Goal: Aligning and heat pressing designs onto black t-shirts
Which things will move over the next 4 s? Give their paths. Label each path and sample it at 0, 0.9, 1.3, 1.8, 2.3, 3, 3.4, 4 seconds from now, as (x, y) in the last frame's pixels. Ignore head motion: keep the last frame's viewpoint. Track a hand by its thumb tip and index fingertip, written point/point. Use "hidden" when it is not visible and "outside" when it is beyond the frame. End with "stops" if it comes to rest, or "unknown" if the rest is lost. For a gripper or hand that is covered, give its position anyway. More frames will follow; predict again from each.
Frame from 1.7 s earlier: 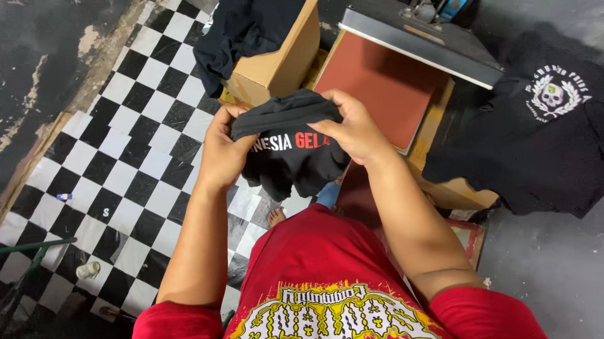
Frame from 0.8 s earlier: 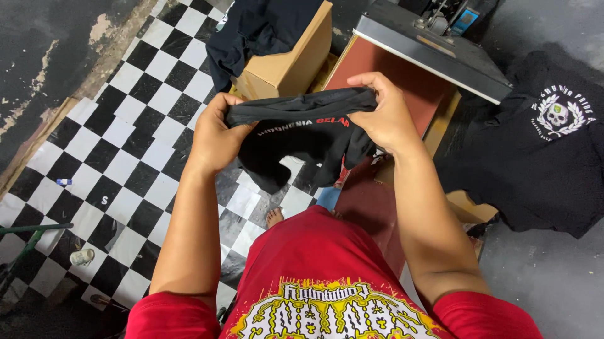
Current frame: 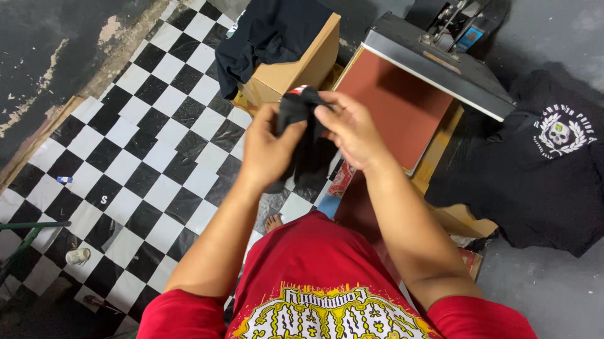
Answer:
black t-shirt with red and white INDONESIA GELAP print: (302, 141) (305, 150) (299, 131) (302, 115) (302, 113) (301, 124) (300, 120) (248, 171)
left hand: (301, 125)/(293, 114) (297, 122)/(294, 118) (246, 96)/(230, 106) (236, 86)/(226, 87) (222, 65)/(222, 73) (222, 68)/(224, 74) (224, 69)/(221, 69) (317, 127)/(316, 123)
right hand: (313, 110)/(314, 95) (326, 99)/(324, 85) (350, 96)/(353, 83) (371, 76)/(370, 74) (386, 70)/(384, 69) (382, 76)/(380, 78) (381, 82)/(378, 76) (296, 109)/(294, 98)

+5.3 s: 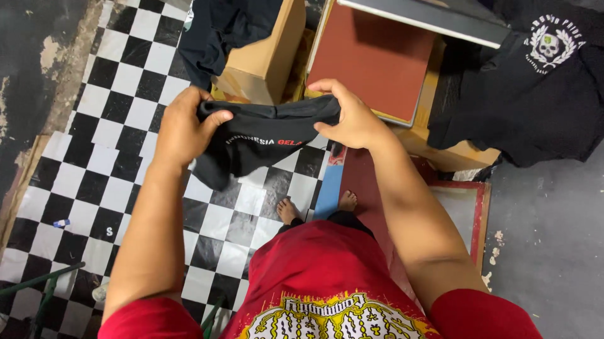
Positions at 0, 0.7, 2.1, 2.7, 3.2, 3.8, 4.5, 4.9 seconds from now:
black t-shirt with red and white INDONESIA GELAP print: (264, 137) (328, 130) (386, 132) (393, 105) (384, 91) (375, 105) (379, 118) (396, 120)
left hand: (233, 116)/(211, 103) (280, 112)/(263, 103) (331, 101)/(327, 98) (348, 45)/(342, 23) (335, 96)/(321, 82) (325, 116)/(312, 115) (320, 135)/(310, 137) (324, 82)/(322, 92)
right hand: (317, 129)/(312, 86) (386, 106)/(384, 98) (452, 134)/(452, 134) (467, 79)/(474, 67) (418, 110)/(434, 108) (413, 135)/(420, 139) (429, 152)/(442, 150) (466, 121)/(474, 108)

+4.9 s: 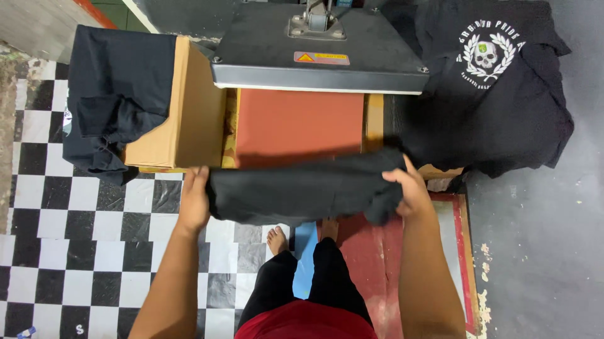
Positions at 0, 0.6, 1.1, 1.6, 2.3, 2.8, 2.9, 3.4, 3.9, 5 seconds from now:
black t-shirt with red and white INDONESIA GELAP print: (302, 190) (303, 138) (302, 135) (300, 134) (303, 148) (297, 141) (299, 139) (301, 135) (302, 130) (301, 118)
left hand: (205, 168)/(210, 174) (254, 158)/(231, 141) (238, 169)/(234, 169) (247, 185)/(237, 184) (254, 210)/(245, 212) (252, 210)/(236, 208) (251, 196)/(240, 187) (260, 191)/(246, 157) (262, 184)/(248, 150) (277, 170)/(275, 139)
right hand: (383, 175)/(395, 151) (349, 151)/(365, 148) (367, 160)/(371, 159) (338, 171)/(344, 174) (371, 188)/(372, 196) (325, 173)/(328, 152) (313, 172)/(317, 151) (327, 193)/(334, 154) (331, 185)/(322, 153) (320, 161)/(321, 137)

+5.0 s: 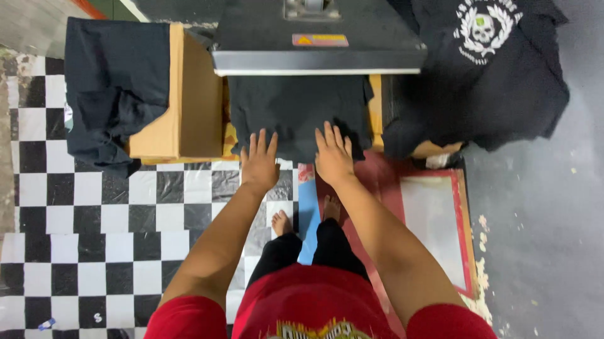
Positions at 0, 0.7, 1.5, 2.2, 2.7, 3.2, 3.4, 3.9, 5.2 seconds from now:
black t-shirt with red and white INDONESIA GELAP print: (298, 113) (298, 114) (227, 46) stops
dark grey heat press lid with lever handle: (317, 28) (317, 28) (304, 41) (307, 45) (304, 51) (302, 61) (306, 65) (305, 68) (306, 75)
left hand: (278, 166)/(273, 135) (284, 171)/(279, 154) outside outside outside (303, 111)/(308, 59) (295, 134)/(307, 102) (296, 130)/(299, 127) (296, 135)/(299, 141)
right hand: (319, 154)/(318, 130) (311, 151)/(312, 136) outside outside outside (328, 105)/(321, 67) (326, 130)/(317, 106) (318, 130)/(315, 129) (322, 133)/(318, 136)

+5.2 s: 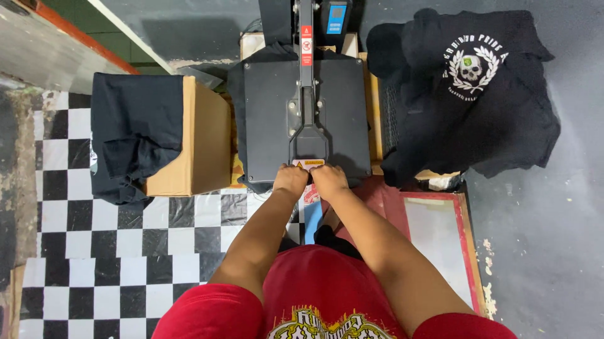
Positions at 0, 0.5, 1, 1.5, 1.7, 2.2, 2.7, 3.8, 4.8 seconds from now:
dark grey heat press lid with lever handle: (306, 121) (306, 118) (305, 121) (304, 120) (304, 120) (304, 116) (307, 115) (302, 112) (309, 102)
left hand: (297, 175)/(300, 179) (297, 176)/(301, 176) (296, 180)/(301, 177) (297, 178)/(302, 173) (297, 178)/(302, 174) (301, 183)/(301, 172) (306, 189)/(298, 173) (285, 7)/outside (273, 72)/outside
right hand: (320, 176)/(317, 177) (316, 179)/(313, 175) (316, 180)/(312, 175) (316, 182)/(311, 175) (315, 180)/(312, 175) (316, 181)/(312, 171) (324, 188)/(320, 171) (317, 5)/outside (314, 50)/outside

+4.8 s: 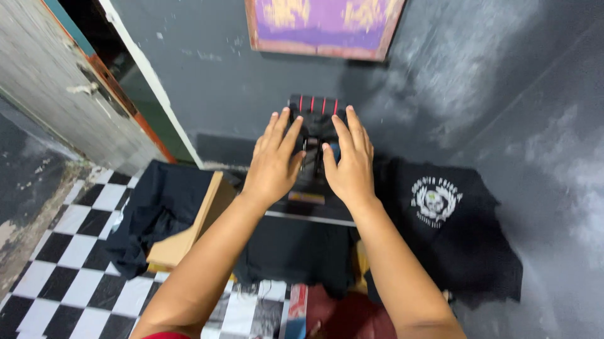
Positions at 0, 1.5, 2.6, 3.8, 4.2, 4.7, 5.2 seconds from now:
black t-shirt with red and white INDONESIA GELAP print: (297, 254) (306, 239) (307, 254) (294, 243) (295, 244) (296, 240) (299, 237)
left hand: (300, 154)/(300, 116) (266, 258)/(258, 246) (288, 276)/(287, 259) (272, 282)/(284, 261) (277, 283)/(292, 263) (277, 266)/(285, 249) (278, 279)/(282, 260)
right hand: (325, 146)/(333, 117) (343, 264)/(355, 259) (315, 273)/(321, 257) (305, 288)/(296, 264) (303, 284)/(292, 266) (311, 271)/(303, 252) (303, 272)/(299, 251)

